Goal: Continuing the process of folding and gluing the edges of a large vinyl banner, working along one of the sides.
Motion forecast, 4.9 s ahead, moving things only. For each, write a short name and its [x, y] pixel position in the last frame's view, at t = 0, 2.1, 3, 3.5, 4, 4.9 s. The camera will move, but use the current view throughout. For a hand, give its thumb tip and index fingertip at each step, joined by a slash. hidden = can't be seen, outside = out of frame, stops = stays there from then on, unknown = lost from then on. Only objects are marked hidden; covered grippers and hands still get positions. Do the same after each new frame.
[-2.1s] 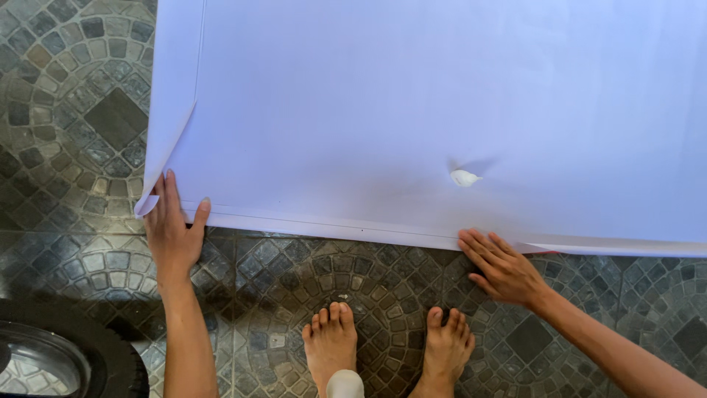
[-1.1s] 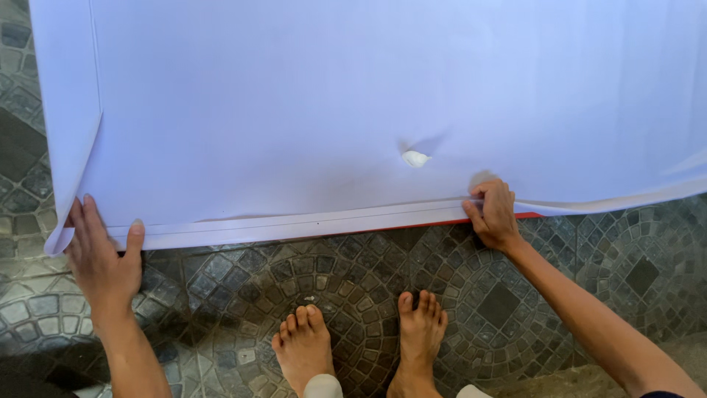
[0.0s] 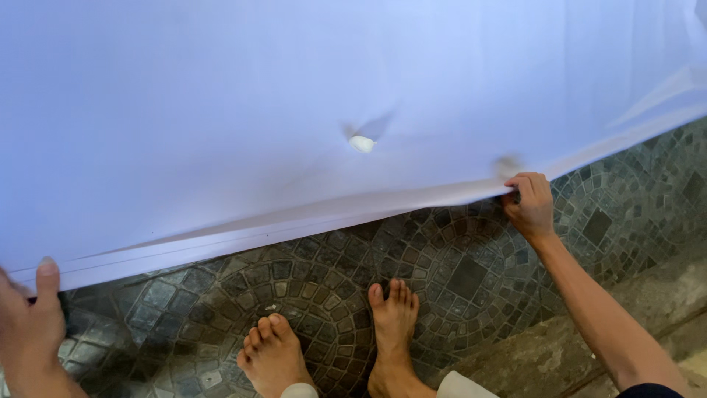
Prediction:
right hand: [508, 183]/[510, 184] [577, 172]/[609, 174] [387, 203]/[388, 202] [409, 198]/[417, 185] [433, 192]/[449, 195] [486, 185]/[512, 175]

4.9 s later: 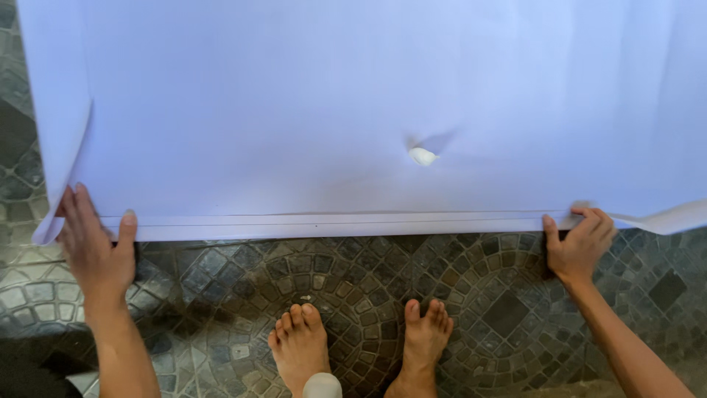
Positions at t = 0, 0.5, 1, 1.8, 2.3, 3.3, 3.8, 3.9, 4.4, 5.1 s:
large white vinyl banner: [381, 111] [379, 105] [381, 105] [356, 84] [356, 84] [356, 84] [356, 84] [356, 84] [320, 73] [319, 75]
small white glue bottle: [423, 156] [423, 156] [423, 156] [423, 156] [423, 156] [423, 156] [423, 156] [423, 156] [423, 156] [193, 179]
left hand: [129, 214]/[77, 187] [123, 215]/[74, 187] [173, 212]/[154, 185] [228, 222]/[230, 187] [185, 220]/[162, 187] [180, 219]/[155, 185] [158, 224]/[152, 194] [130, 225]/[122, 198] [73, 229]/[64, 211] [49, 235]/[65, 220]
right hand: [547, 218]/[577, 212] [540, 217]/[564, 209] [425, 222]/[444, 186] [344, 270]/[339, 221] [344, 270]/[338, 221] [312, 281]/[310, 221] [224, 268]/[213, 224] [290, 233]/[288, 211] [398, 155]/[441, 137] [177, 191]/[160, 166]

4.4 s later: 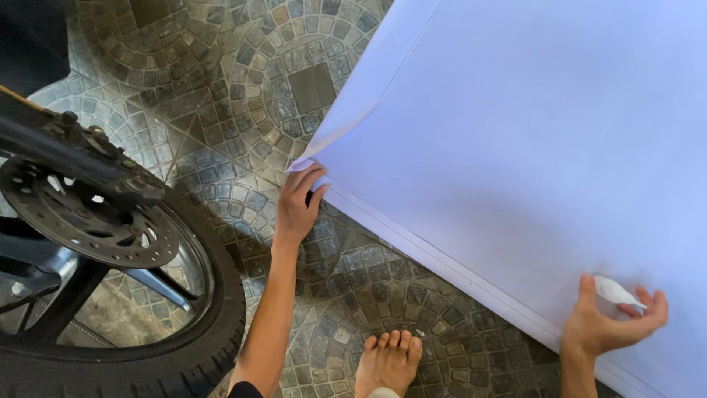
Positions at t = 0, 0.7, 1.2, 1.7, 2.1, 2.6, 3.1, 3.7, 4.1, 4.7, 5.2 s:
large white vinyl banner: [541, 166] [539, 167] [526, 164] [521, 161] [532, 162] [548, 188] [548, 195] [550, 193] [549, 187] [542, 177] [540, 174]
small white glue bottle: [613, 292] [416, 198] [354, 179] [336, 183] [384, 220] [476, 281] [580, 352] [597, 350] [532, 218] [527, 184] [526, 182]
left hand: [325, 186]/[327, 170] [309, 180]/[321, 175] [305, 173]/[314, 173] [303, 173]/[314, 173] [305, 174]/[314, 172] [310, 172]/[318, 172] [308, 172]/[318, 169] [308, 170]/[317, 168] [318, 166]/[311, 160] [297, 160]/[277, 152] [281, 161]/[290, 173]
right hand: [590, 279]/[659, 296] [409, 203]/[410, 180] [352, 183]/[349, 171] [335, 187]/[334, 179] [388, 227]/[388, 219] [480, 287]/[483, 282] [581, 361]/[575, 350] [597, 358]/[593, 345] [527, 227]/[539, 206] [516, 182]/[533, 179] [512, 184]/[534, 176]

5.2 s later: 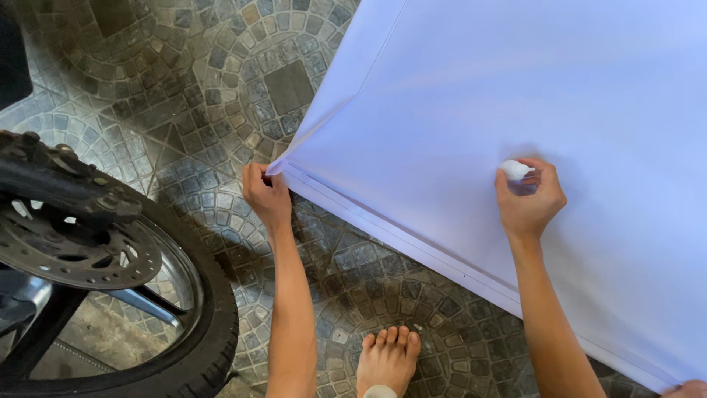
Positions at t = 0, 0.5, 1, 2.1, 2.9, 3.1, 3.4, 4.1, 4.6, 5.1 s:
large white vinyl banner: [528, 160] [527, 162] [527, 163] [529, 175] stops
left hand: [264, 168]/[274, 179] [267, 161]/[269, 181] [272, 166]/[271, 174] [339, 206]/[344, 177] [396, 247]/[408, 219] [413, 251]/[430, 225] [428, 257]/[437, 224] [490, 281]/[512, 255] [525, 333]/[561, 317] [539, 365]/[575, 340]
right hand: [500, 173]/[521, 163] [307, 249]/[303, 212] [287, 228]/[286, 190] [335, 264]/[342, 216] [397, 296]/[405, 247] [405, 297]/[412, 251] [428, 309]/[431, 263] [514, 355]/[518, 306] [556, 385]/[555, 335] [558, 384]/[576, 335]

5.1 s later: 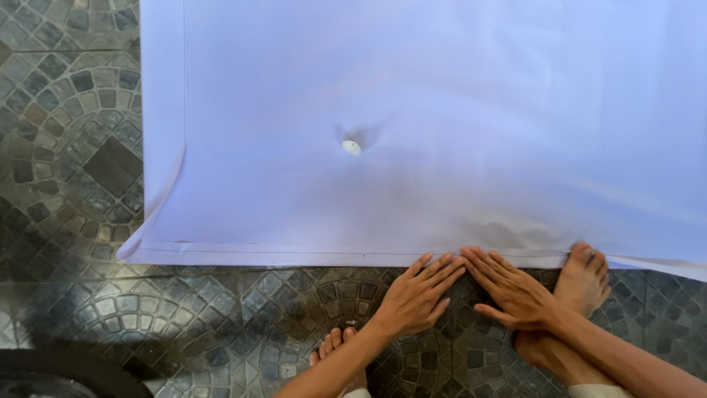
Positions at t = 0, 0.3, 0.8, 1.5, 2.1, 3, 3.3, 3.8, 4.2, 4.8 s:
large white vinyl banner: [420, 130] [420, 130] [420, 130] [420, 130] [392, 126] [352, 124] [350, 123] [344, 123] [334, 123] [340, 123]
left hand: [452, 300]/[465, 264] [403, 289]/[412, 256] [398, 290]/[408, 257] [381, 271]/[379, 242] [361, 268]/[351, 247] [145, 259]/[156, 257] [148, 262]/[159, 261] [138, 268]/[145, 270] [140, 268]/[141, 264] [145, 268]/[134, 260]
right hand: [473, 307]/[463, 260] [474, 303]/[466, 258] [436, 307]/[423, 261] [451, 290]/[454, 250] [417, 265]/[423, 252] [190, 299]/[168, 269] [193, 260]/[199, 245] [169, 263]/[188, 247] [162, 258]/[177, 265] [170, 262]/[179, 268]

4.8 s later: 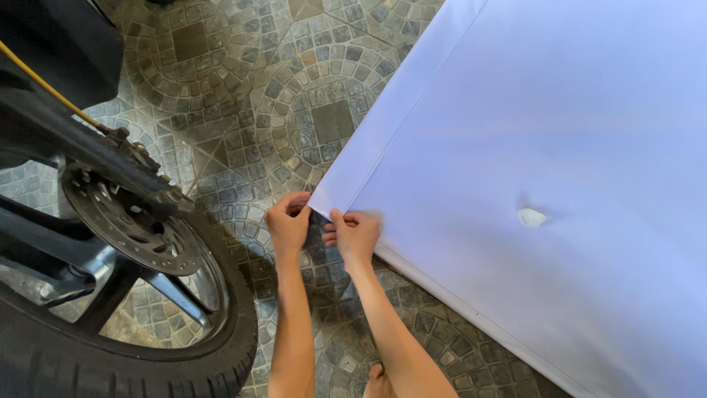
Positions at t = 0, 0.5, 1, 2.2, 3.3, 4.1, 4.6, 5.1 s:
large white vinyl banner: [560, 191] [560, 192] [565, 192] [558, 189] [556, 189] [564, 194] [525, 164] [488, 139]
small white glue bottle: [531, 218] [531, 218] [531, 218] [531, 218] [531, 218] [531, 218] [402, 206] [366, 210]
left hand: [311, 205]/[311, 194] [316, 196]/[309, 188] [315, 195]/[308, 188] [346, 178]/[334, 155] [333, 213]/[332, 209] [342, 218]/[347, 214] [340, 211]/[339, 210] [333, 220]/[332, 214]
right hand: [333, 212]/[333, 221] [330, 213]/[335, 222] [330, 213]/[333, 216] [376, 159]/[383, 132] [334, 242]/[331, 190] [501, 225]/[543, 217] [391, 202]/[395, 188] [355, 211]/[346, 201]

